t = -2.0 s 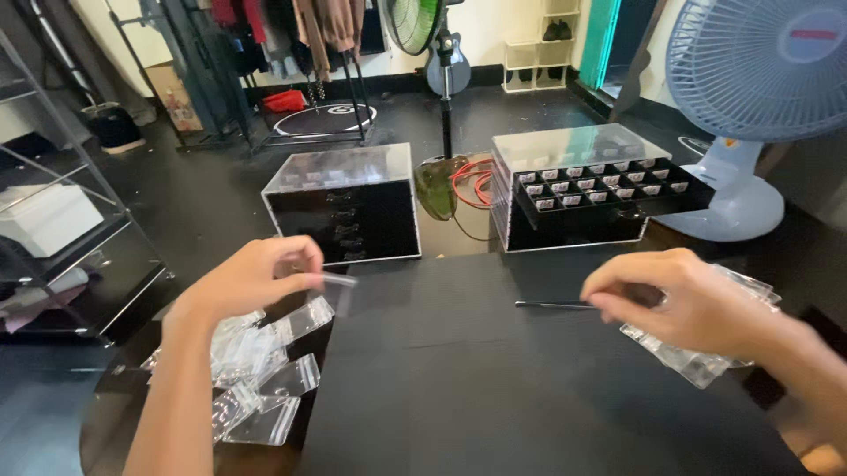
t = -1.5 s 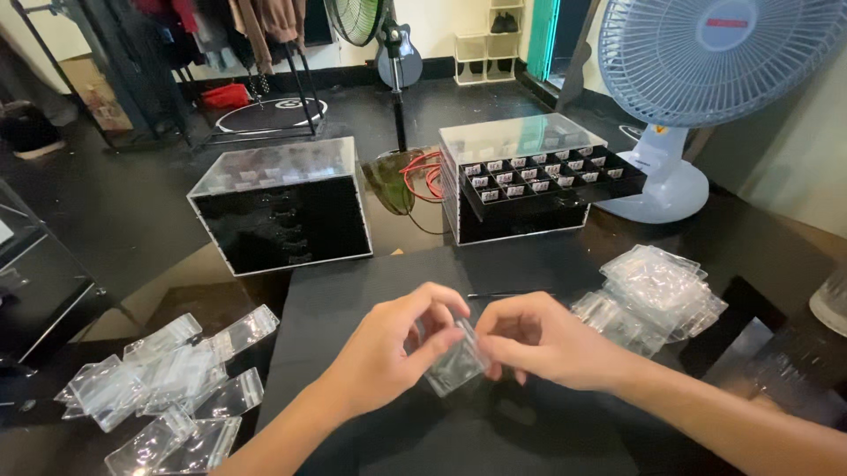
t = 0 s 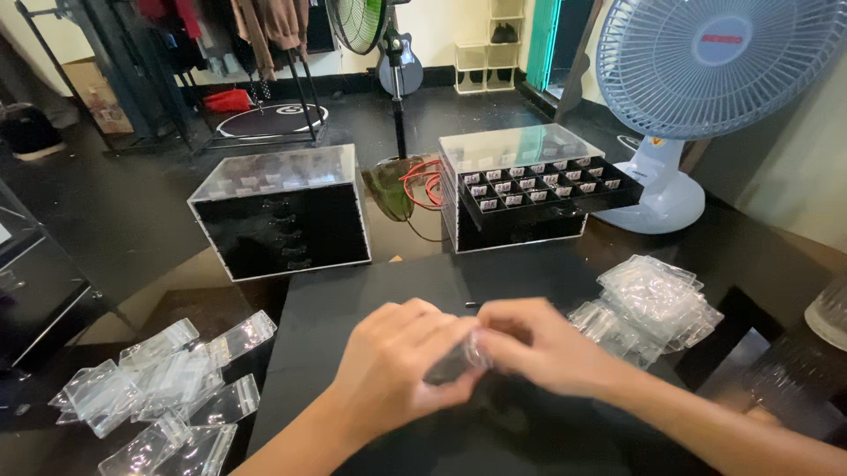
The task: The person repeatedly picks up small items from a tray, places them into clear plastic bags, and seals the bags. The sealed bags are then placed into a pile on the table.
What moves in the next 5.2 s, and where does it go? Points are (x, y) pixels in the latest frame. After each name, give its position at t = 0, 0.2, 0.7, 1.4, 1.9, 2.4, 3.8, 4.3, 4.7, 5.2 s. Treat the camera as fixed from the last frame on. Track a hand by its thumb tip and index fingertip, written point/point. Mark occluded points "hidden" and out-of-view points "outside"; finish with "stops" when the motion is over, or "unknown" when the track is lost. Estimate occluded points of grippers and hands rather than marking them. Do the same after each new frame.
metal tweezers: (474, 304) (502, 304) (553, 216) (605, 172) (606, 170) (613, 166) (613, 166) (622, 165) (623, 165) (631, 159)
small clear zip bag: (458, 358) (435, 335) (430, 331) (437, 337) stops
left hand: (476, 360)/(472, 328) (460, 340)/(449, 306) (453, 337)/(445, 307) (457, 346)/(451, 310) stops
right hand: (479, 337)/(489, 352) (508, 306)/(501, 295) (558, 225)/(557, 217) (598, 174)/(604, 179) (598, 174)/(604, 176) (604, 168)/(613, 170) (603, 172)/(612, 174) (611, 167)/(621, 171) (609, 169)/(618, 173) (615, 166)/(626, 168)

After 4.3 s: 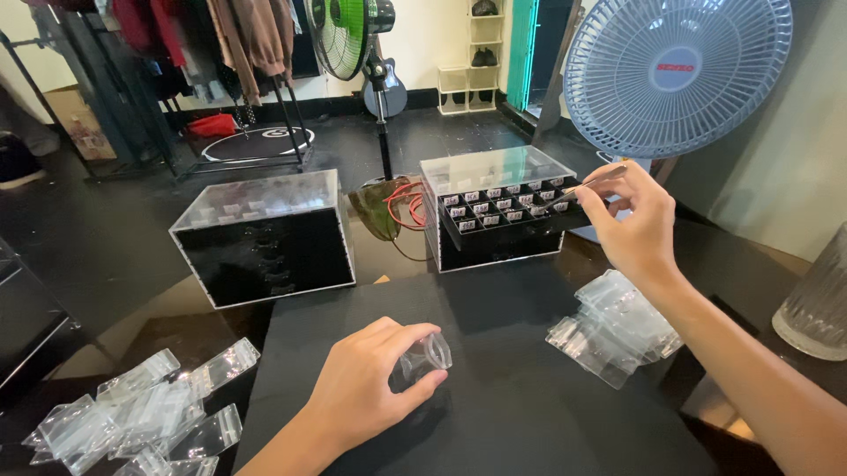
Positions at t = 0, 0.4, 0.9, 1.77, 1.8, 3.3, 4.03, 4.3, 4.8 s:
metal tweezers: (582, 190) (584, 190) (588, 186) (456, 311) (470, 324) stops
small clear zip bag: (420, 361) (420, 361) (420, 359) (413, 366) (412, 367) (448, 381) (576, 322) (609, 305) hidden
small clear zip bag: (225, 365) (225, 365) (225, 365) (225, 365) (225, 365) (225, 365) (225, 365) (218, 365) (264, 340)
left hand: (440, 374)/(436, 336) (440, 375)/(436, 338) (437, 372)/(435, 335) (439, 358)/(403, 363) (438, 356)/(400, 367) (433, 362)/(434, 376) (258, 328)/(260, 338) (225, 376)/(224, 356) (262, 327)/(261, 330)
right hand: (580, 188)/(589, 192) (579, 190)/(587, 194) (583, 188)/(594, 189) (488, 314)/(469, 295) (486, 311)/(470, 293) (452, 356)/(456, 364) (566, 307)/(562, 312) (605, 305)/(612, 304) (553, 303)/(553, 308)

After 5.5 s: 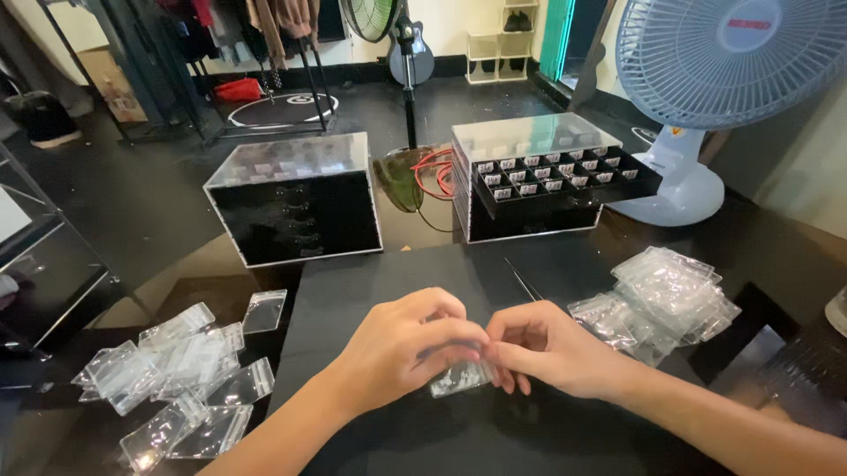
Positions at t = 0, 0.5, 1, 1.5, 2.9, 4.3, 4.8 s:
metal tweezers: (524, 282) (524, 282) (524, 282) (524, 282) (640, 160) (514, 293) (514, 293)
small clear zip bag: (462, 373) (463, 383) (478, 364) (478, 362) (452, 327) (440, 326) (457, 337)
left hand: (471, 348)/(479, 341) (467, 341)/(469, 355) (491, 370)/(484, 337) (499, 363)/(492, 334) (471, 338)/(465, 304) (467, 324)/(427, 320) (479, 334)/(463, 341)
right hand: (482, 355)/(494, 374) (482, 358)/(505, 370) (478, 353)/(491, 368) (484, 349)/(498, 355) (617, 167)/(621, 170) (547, 277)/(488, 257) (478, 312)/(476, 320)

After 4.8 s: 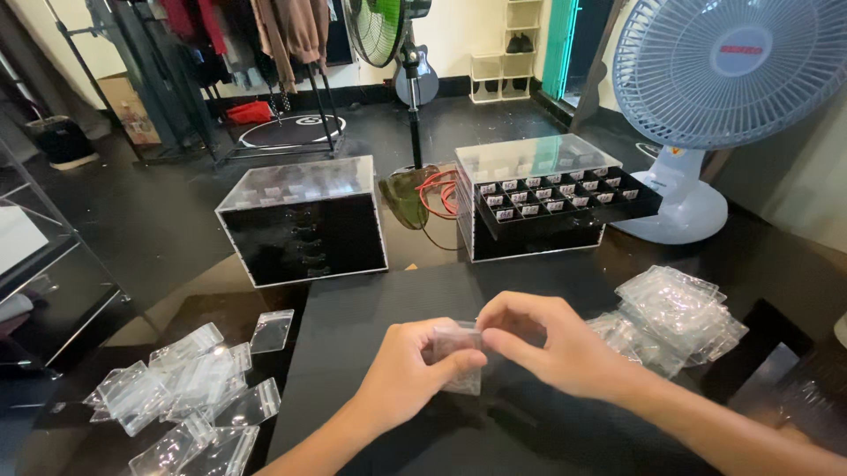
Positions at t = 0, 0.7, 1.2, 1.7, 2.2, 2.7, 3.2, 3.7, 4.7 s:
small clear zip bag: (462, 358) (489, 385) (499, 381) (678, 290) (660, 315) hidden hidden hidden hidden
small clear zip bag: (271, 331) (271, 331) (271, 331) (271, 331) (267, 334) (433, 356) (482, 381) (487, 385) (486, 371)
left hand: (484, 355)/(468, 362) (486, 352)/(475, 367) (481, 350)/(471, 366) (396, 315)/(391, 325) (266, 331)/(273, 312) (437, 324)/(440, 316) (468, 355)/(476, 364) (468, 358)/(487, 373) (496, 369)/(495, 338)
right hand: (483, 333)/(481, 340) (493, 349)/(492, 357) (490, 350)/(499, 354) (655, 275)/(651, 282) (612, 292)/(625, 300) (508, 341)/(496, 343) (492, 367)/(501, 377) (491, 380)/(496, 395) (496, 359)/(513, 369)

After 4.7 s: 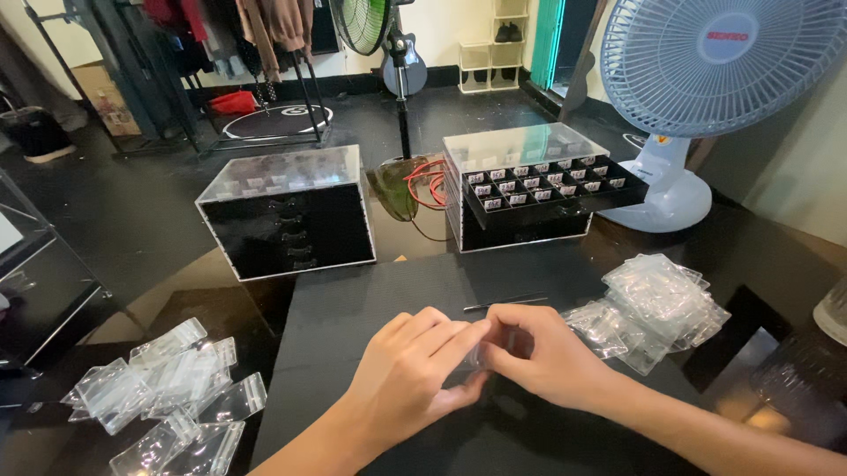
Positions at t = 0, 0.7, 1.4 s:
metal tweezers: (504, 303) (499, 304) (625, 161)
small clear zip bag: (472, 360) (446, 342) (447, 341)
left hand: (483, 358)/(482, 326) (465, 351)/(456, 315) (469, 353)/(458, 318)
right hand: (483, 348)/(500, 358) (509, 308)/(502, 299) (613, 166)/(625, 167)

